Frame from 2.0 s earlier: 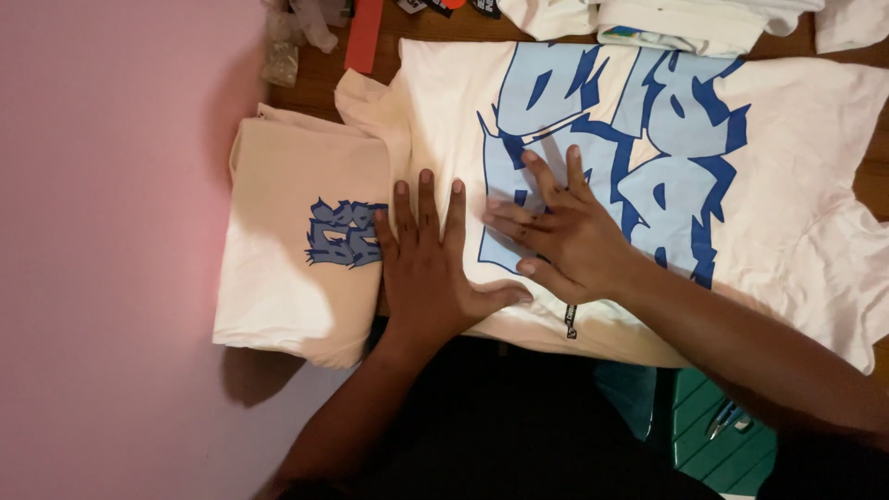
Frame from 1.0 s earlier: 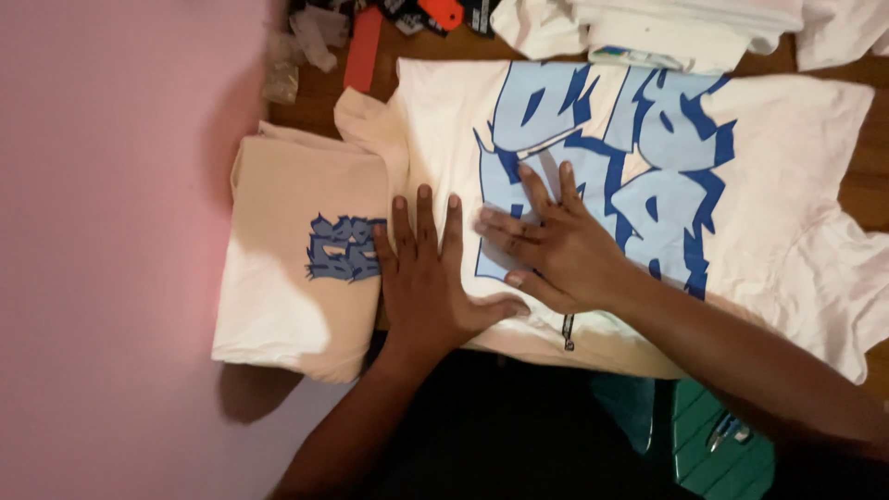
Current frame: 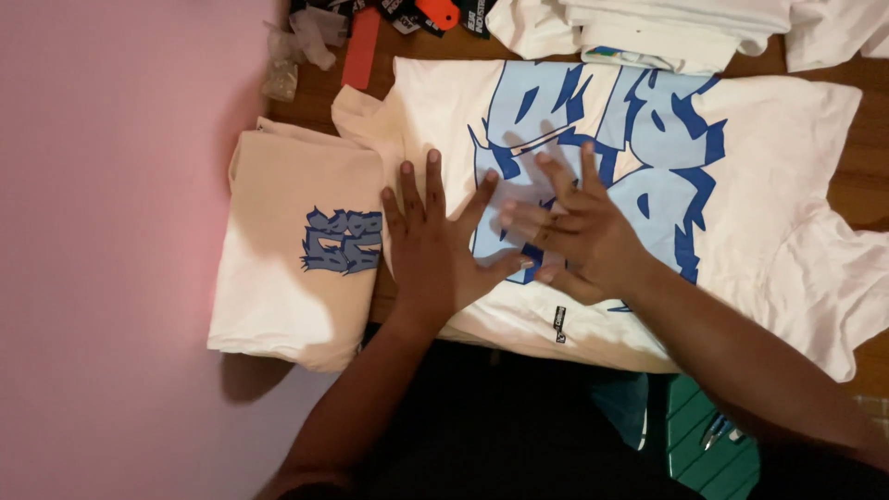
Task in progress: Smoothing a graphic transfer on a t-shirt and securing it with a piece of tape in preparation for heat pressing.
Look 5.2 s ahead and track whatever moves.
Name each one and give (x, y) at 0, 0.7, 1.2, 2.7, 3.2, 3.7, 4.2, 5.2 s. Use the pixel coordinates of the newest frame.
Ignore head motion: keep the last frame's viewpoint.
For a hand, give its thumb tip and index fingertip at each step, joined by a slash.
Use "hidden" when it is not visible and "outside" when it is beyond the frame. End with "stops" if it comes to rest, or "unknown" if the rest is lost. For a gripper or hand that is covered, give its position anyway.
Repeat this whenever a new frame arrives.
piece of clear tape: (514, 219) (523, 201) (515, 210) (487, 163) (539, 107) (531, 95) (486, 128) (489, 124)
left hand: (524, 257)/(492, 172) (529, 260)/(490, 169) (531, 262)/(488, 169) (511, 238)/(439, 162) (517, 246)/(441, 163) (494, 205)/(477, 110) (490, 210)/(490, 81) (487, 201)/(487, 78)
right hand: (537, 271)/(503, 217) (537, 243)/(511, 199) (544, 248)/(508, 213) (486, 226)/(474, 158) (546, 146)/(524, 107) (522, 144)/(513, 87) (480, 197)/(478, 127) (480, 172)/(474, 115)

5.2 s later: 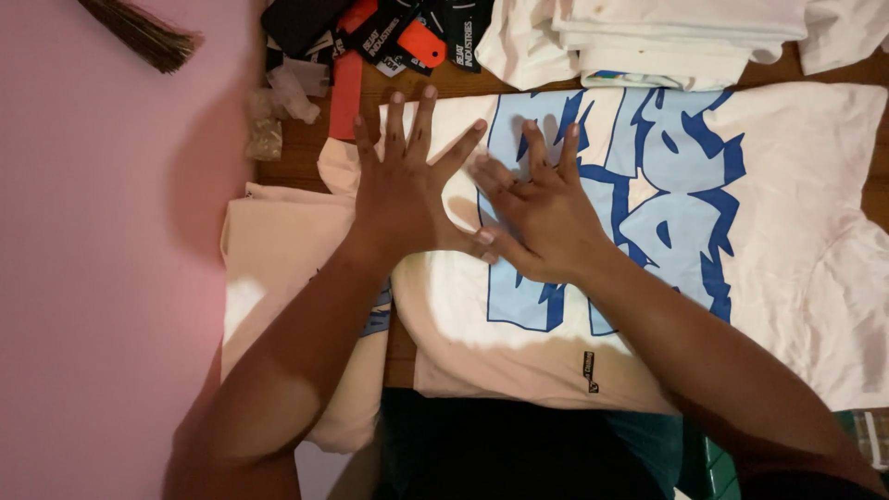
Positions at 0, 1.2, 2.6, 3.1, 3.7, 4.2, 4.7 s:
piece of clear tape: (490, 175) (513, 203) (500, 223) (496, 215) (492, 239) (491, 272) (487, 315)
left hand: (495, 248)/(483, 121) (502, 275)/(504, 145) (489, 292)/(492, 150) (487, 299)/(488, 151) (487, 297)/(488, 151) (470, 309)/(487, 151) (464, 313)/(486, 151)
right hand: (487, 229)/(473, 165) (511, 283)/(505, 215) (500, 299)/(489, 215) (491, 283)/(483, 208) (502, 309)/(478, 232) (508, 343)/(470, 271) (524, 381)/(474, 324)

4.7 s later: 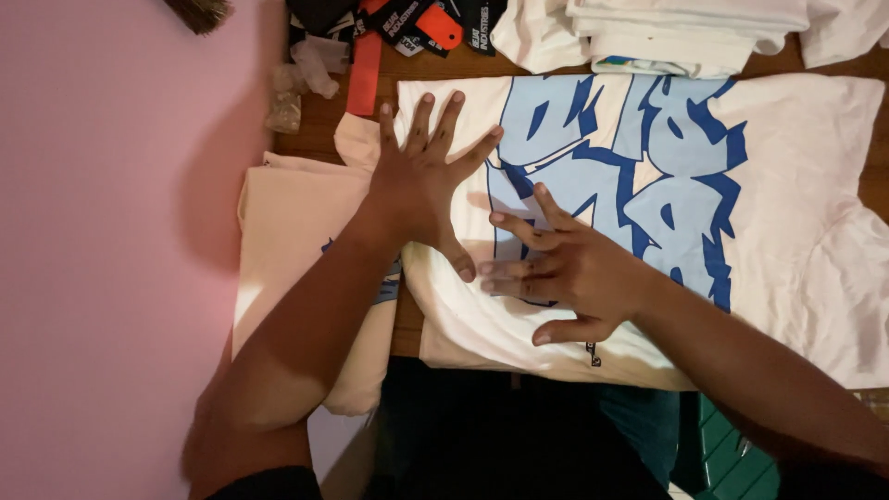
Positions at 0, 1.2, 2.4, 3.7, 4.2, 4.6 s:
piece of clear tape: (496, 278) (569, 309) (462, 311) (467, 312) (467, 322) (458, 320)
left hand: (471, 285)/(498, 128) (466, 296)/(465, 198) (448, 340)/(451, 219) stops
right hand: (530, 341)/(482, 288) (588, 388)/(559, 317) (502, 378)/(449, 311) (487, 384)/(454, 312) (499, 398)/(454, 328) (483, 396)/(448, 325)

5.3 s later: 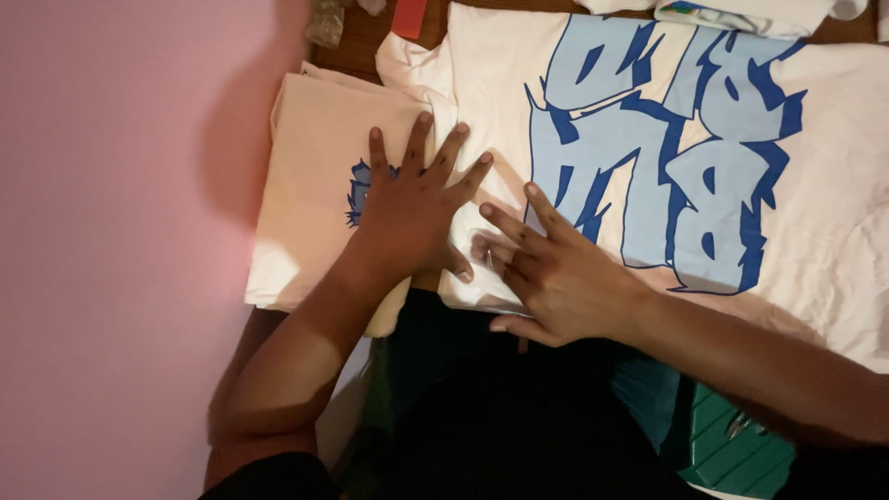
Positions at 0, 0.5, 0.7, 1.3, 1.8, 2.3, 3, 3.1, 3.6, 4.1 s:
piece of clear tape: (486, 250) (493, 231) (506, 213) (501, 230) (487, 256) (489, 253) (485, 251) (484, 250) (495, 229) (481, 249)
right hand: (489, 330)/(487, 252) (502, 247)/(492, 246) (517, 226)/(505, 221) (511, 246)/(490, 242) (486, 276)/(479, 257) (491, 276)/(482, 259) (488, 278)/(487, 264) (487, 277)/(480, 260) (504, 247)/(484, 234) (483, 281)/(480, 269)

